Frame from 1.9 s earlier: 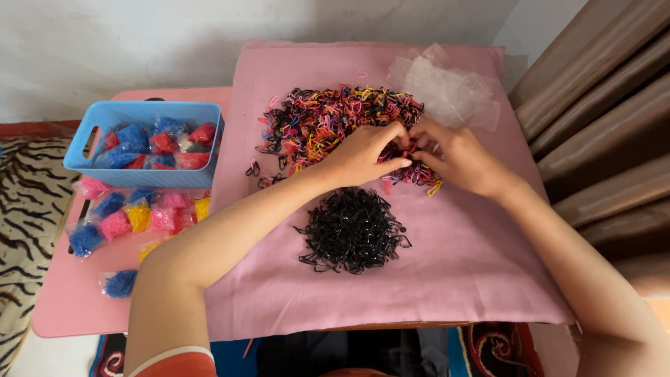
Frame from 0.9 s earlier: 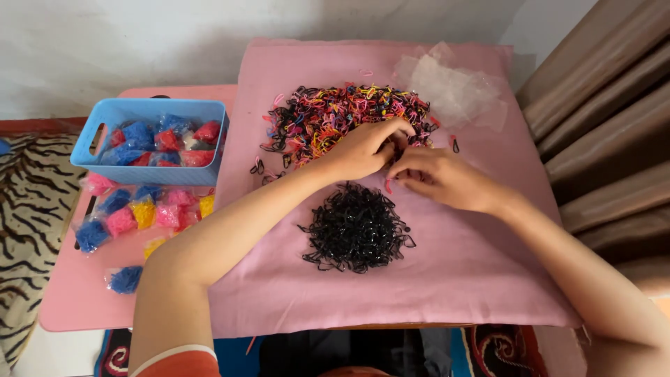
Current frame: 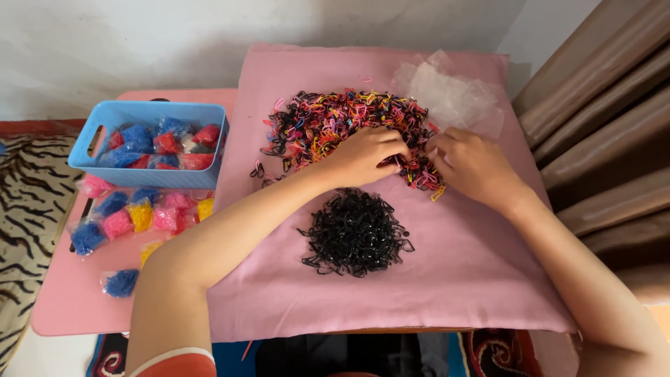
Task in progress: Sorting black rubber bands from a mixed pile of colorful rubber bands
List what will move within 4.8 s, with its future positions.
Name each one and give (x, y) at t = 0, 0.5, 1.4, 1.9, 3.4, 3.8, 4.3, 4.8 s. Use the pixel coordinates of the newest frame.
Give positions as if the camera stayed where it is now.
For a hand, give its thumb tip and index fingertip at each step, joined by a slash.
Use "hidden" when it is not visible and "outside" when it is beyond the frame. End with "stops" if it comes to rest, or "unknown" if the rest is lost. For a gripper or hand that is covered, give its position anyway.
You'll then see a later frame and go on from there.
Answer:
left hand: (399, 167)/(407, 157) (412, 171)/(407, 158) (410, 163)/(409, 157) (408, 156)/(408, 159) stops
right hand: (436, 159)/(434, 154) (419, 166)/(416, 158) (418, 159)/(414, 152) (424, 152)/(423, 144) (406, 173)/(401, 169) (407, 158)/(408, 153) stops

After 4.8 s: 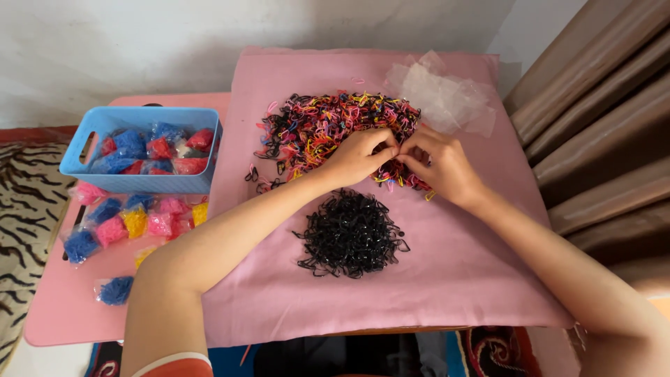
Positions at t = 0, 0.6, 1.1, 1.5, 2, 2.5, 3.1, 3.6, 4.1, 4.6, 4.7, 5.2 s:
clump of colorful rubber bands: (403, 173) (410, 170) (409, 173) (415, 172) (414, 171) (415, 170) (405, 159) (409, 168) (409, 170) stops
left hand: (398, 153)/(396, 154) (393, 155)/(394, 150) (403, 177)/(403, 157) (405, 165)/(401, 157) (402, 153)/(398, 157) (398, 153)/(397, 152) (395, 171)/(399, 156) (392, 170)/(395, 148) (393, 167)/(396, 157) (392, 163)/(392, 152) (392, 163)/(395, 148) (405, 166)/(397, 166)
right hand: (399, 157)/(401, 153) (423, 149)/(420, 152) (414, 168)/(413, 162) (414, 153)/(412, 145) (415, 152)/(415, 145) (415, 150)/(414, 143) (380, 209)/(368, 197) (427, 199)/(428, 191) (431, 182)/(426, 175) (422, 170)/(418, 157) (429, 167)/(426, 156) (418, 163)/(411, 153)

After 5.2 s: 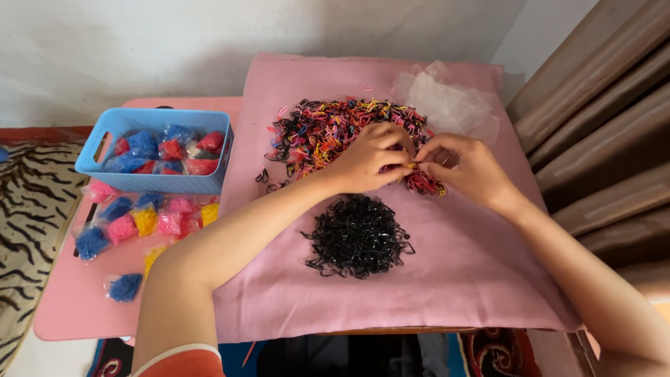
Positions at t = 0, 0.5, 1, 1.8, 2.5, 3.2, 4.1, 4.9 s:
clump of colorful rubber bands: (420, 178) (411, 175) (422, 176) (418, 175) (415, 175) (410, 178) (400, 173) (406, 175)
left hand: (412, 171)/(404, 171) (392, 169)/(401, 153) (397, 168)/(400, 158) (407, 169)/(407, 153) (401, 154)/(397, 155) (403, 156)/(398, 158) (390, 176)/(401, 162) (392, 167)/(394, 159)
right hand: (425, 168)/(418, 158) (408, 169)/(406, 160) (420, 164)/(418, 153) (418, 159)/(411, 151) (428, 153)/(422, 148) (410, 166)/(408, 155) (403, 187)/(401, 184) (404, 165)/(399, 158)

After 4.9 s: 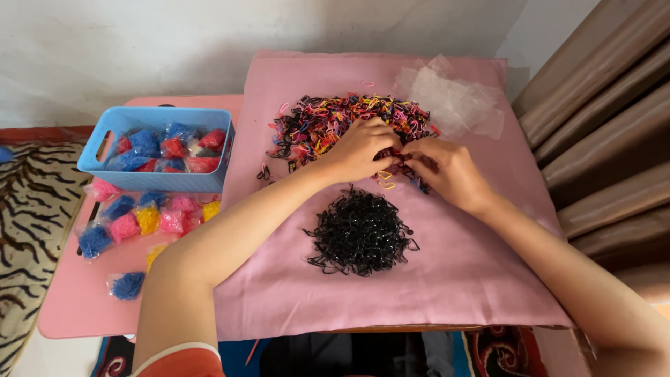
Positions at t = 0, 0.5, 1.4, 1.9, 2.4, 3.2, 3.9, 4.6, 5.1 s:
left hand: (394, 162)/(396, 153) (394, 160)/(397, 153) (395, 162)/(396, 155) (396, 159)/(398, 154) (397, 160)/(398, 154) (396, 157)/(396, 153) (400, 161)/(402, 154) (411, 166)/(404, 152) (390, 158)/(402, 147)
right hand: (406, 159)/(401, 151) (413, 155)/(411, 149) (403, 163)/(398, 155) (423, 151)/(425, 145) (411, 159)/(408, 152) (421, 145)/(420, 141) (406, 167)/(402, 160) (416, 155)/(413, 149) (407, 168)/(405, 153)

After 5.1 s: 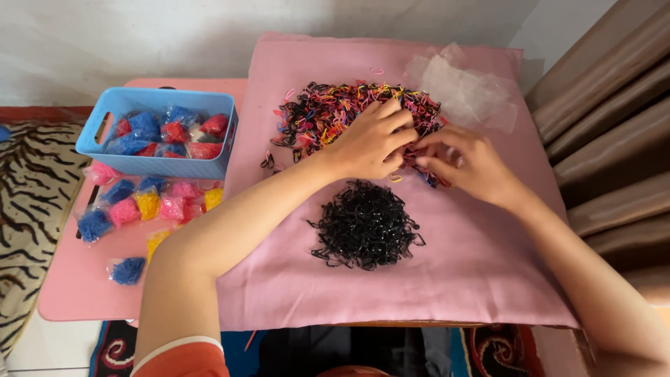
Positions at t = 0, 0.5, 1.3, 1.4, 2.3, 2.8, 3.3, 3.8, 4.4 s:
clump of colorful rubber bands: (422, 163) (427, 160) (433, 168) (434, 166) (435, 165) (436, 168) (434, 167) (436, 166) (430, 168)
left hand: (401, 150)/(414, 139) (385, 140)/(411, 120) (402, 145)/(409, 138) (402, 146)/(409, 139) (418, 155)/(424, 138) (428, 167)/(425, 145) (421, 153)/(418, 143) (418, 150)/(417, 143) (415, 149)/(415, 142)
right hand: (419, 162)/(417, 146) (430, 151)/(438, 132) (436, 139)/(432, 130) (435, 139)/(433, 130) (446, 139)/(456, 138) (431, 153)/(430, 146) (438, 145)/(437, 137) (433, 145)/(430, 139) (429, 162)/(429, 154)

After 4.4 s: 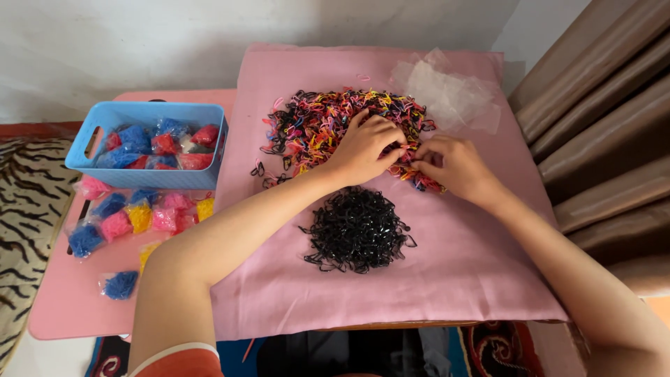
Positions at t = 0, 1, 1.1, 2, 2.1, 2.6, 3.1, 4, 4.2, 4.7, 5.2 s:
left hand: (402, 153)/(402, 145) (403, 149)/(403, 140) (401, 150)/(403, 141) (403, 150)/(403, 143) (403, 150)/(404, 144) (403, 152)/(403, 147) (411, 179)/(408, 160) (401, 160)/(400, 154) (402, 160)/(402, 158) (404, 159)/(401, 157) (403, 161)/(410, 149)
right hand: (416, 165)/(416, 157) (426, 151)/(419, 142) (418, 164)/(409, 154) (437, 145)/(432, 135) (431, 141)/(429, 132) (425, 144)/(425, 139) (427, 173)/(421, 165) (404, 152)/(407, 146) (413, 147)/(415, 143) (418, 159)/(412, 152) (431, 145)/(428, 138)

